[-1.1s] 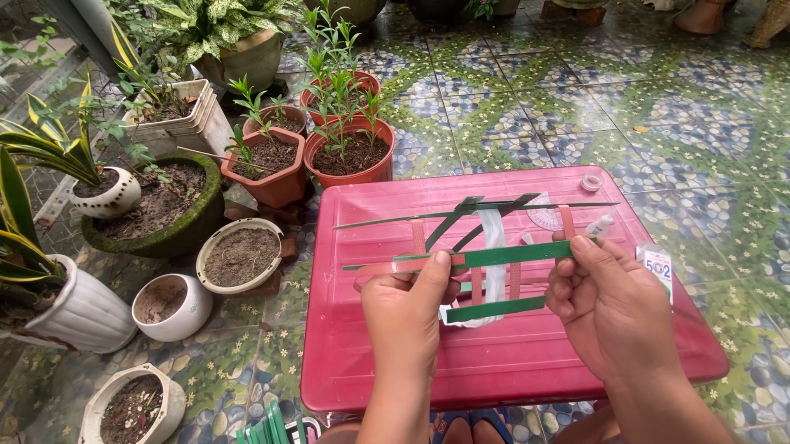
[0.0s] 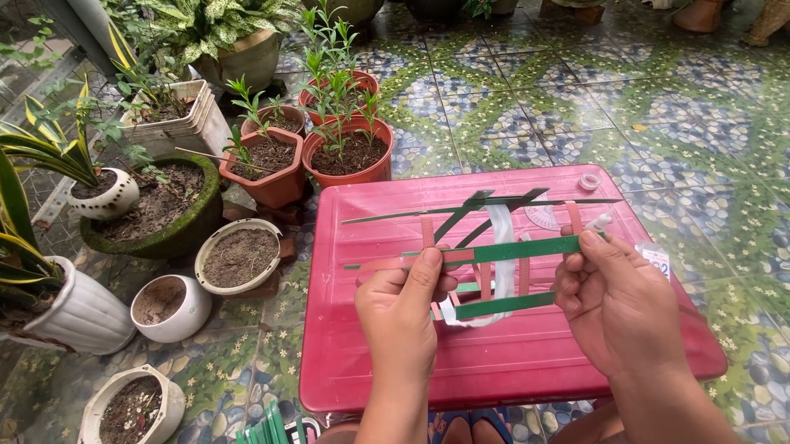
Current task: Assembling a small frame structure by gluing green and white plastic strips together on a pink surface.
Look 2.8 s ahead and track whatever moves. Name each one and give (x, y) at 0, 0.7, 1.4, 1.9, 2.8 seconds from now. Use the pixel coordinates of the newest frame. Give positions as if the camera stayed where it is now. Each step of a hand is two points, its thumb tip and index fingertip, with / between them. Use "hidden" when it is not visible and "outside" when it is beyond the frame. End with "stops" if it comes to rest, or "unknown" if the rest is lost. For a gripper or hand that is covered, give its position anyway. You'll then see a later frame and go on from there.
left hand: (431, 252)/(448, 266) (422, 258)/(451, 271) (415, 257)/(440, 271) (426, 258)/(445, 267) (409, 259)/(441, 259)

